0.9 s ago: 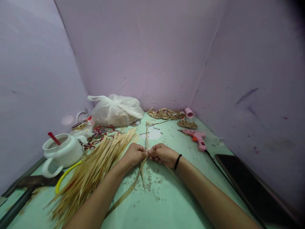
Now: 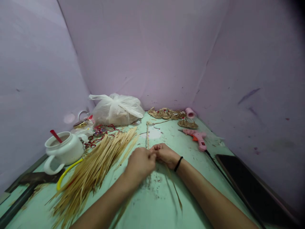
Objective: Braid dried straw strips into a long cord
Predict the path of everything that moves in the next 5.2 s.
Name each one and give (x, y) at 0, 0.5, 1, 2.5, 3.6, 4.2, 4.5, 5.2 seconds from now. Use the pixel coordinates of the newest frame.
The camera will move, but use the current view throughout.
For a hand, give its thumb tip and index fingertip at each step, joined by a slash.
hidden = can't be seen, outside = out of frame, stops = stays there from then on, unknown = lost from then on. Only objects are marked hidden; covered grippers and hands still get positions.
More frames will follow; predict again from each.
right hand: (149, 155)/(151, 156) (150, 157)/(150, 157) (151, 160)/(152, 164) (151, 159)/(153, 159) (152, 163)/(152, 167) (149, 157)/(153, 161) (150, 159)/(151, 160) (149, 160)/(150, 162)

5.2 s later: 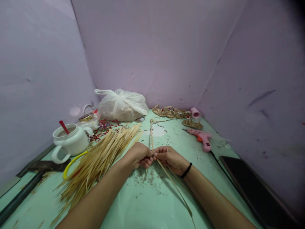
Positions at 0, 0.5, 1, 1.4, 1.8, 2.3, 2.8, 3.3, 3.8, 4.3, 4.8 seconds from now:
single dried straw strip: hidden hidden hidden hidden (131, 145) (128, 170) (125, 172) (132, 180) (136, 190) (145, 190) (141, 189)
left hand: (152, 155)/(155, 158) (151, 158)/(149, 158) (152, 155)/(149, 155) (150, 159)/(150, 161) (134, 141)/(135, 142) (133, 161)/(128, 163) (142, 149)/(143, 150) (150, 156)/(146, 159) (152, 157)/(148, 159) (157, 156)/(151, 156) (155, 157)/(151, 157)
right hand: (152, 157)/(154, 158) (157, 158)/(155, 162) (154, 150)/(157, 157) (154, 157)/(156, 159) (152, 156)/(155, 159) (152, 156)/(155, 159) (151, 155)/(154, 158) (152, 156)/(154, 158) (151, 156)/(154, 158) (153, 154)/(156, 156) (154, 156)/(158, 158)

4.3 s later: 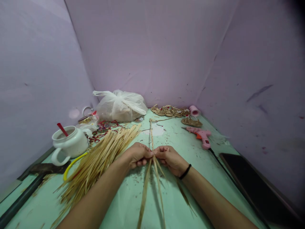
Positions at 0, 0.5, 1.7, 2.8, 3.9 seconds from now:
single dried straw strip: (145, 190) (140, 188) (138, 191) (135, 188) (134, 193)
right hand: (152, 153)/(155, 155) (153, 155)/(157, 157) (155, 155)/(158, 158) (158, 146)/(159, 153) (174, 188)/(180, 190)

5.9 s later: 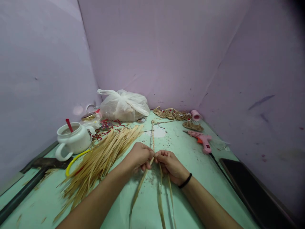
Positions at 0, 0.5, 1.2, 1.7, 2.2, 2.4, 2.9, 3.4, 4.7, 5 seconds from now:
left hand: (154, 154)/(155, 159) (153, 160)/(150, 159) (154, 158)/(151, 160) (149, 162)/(149, 165) (157, 178)/(159, 176) (158, 175)/(157, 176) (153, 158)/(156, 165) (154, 161)/(151, 162) (153, 162)/(151, 163) (152, 164)/(153, 164)
right hand: (154, 158)/(158, 160) (158, 159)/(157, 162) (158, 152)/(158, 157) (153, 159)/(157, 163) (153, 160)/(156, 162) (153, 160)/(156, 162) (152, 158)/(155, 161) (153, 158)/(157, 162) (159, 153)/(158, 160) (154, 160)/(156, 166)

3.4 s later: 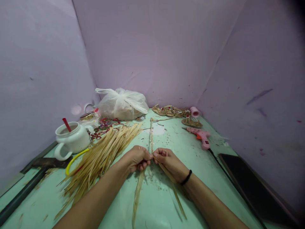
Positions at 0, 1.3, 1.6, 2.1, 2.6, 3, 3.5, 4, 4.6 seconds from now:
left hand: (153, 158)/(150, 159) (151, 159)/(150, 160) (151, 161)/(152, 161) (154, 166)/(154, 170) (151, 156)/(153, 160) (152, 162)/(150, 163) (152, 161)/(151, 163) (154, 163)/(151, 165) (155, 168)/(154, 173)
right hand: (152, 155)/(156, 159) (157, 150)/(156, 157) (153, 157)/(155, 163) (154, 160)/(156, 161) (152, 157)/(155, 160) (154, 160)/(154, 161) (155, 166)/(154, 170) (153, 159)/(154, 162) (155, 162)/(157, 163)

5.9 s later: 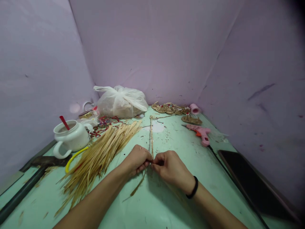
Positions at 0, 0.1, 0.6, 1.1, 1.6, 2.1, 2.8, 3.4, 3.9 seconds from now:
left hand: (152, 161)/(150, 163) (152, 160)/(149, 162) (152, 160)/(150, 161) (146, 158)/(142, 163) (149, 162)/(147, 166) (160, 180)/(156, 185) (152, 157)/(153, 158) (152, 165)/(151, 167) (152, 163)/(153, 165)
right hand: (155, 165)/(153, 170) (154, 165)/(153, 169) (154, 156)/(155, 159) (153, 160)/(156, 162) (152, 160)/(155, 162) (154, 161)/(155, 162) (152, 159)/(155, 161) (156, 163)/(153, 164) (155, 170)/(154, 175)

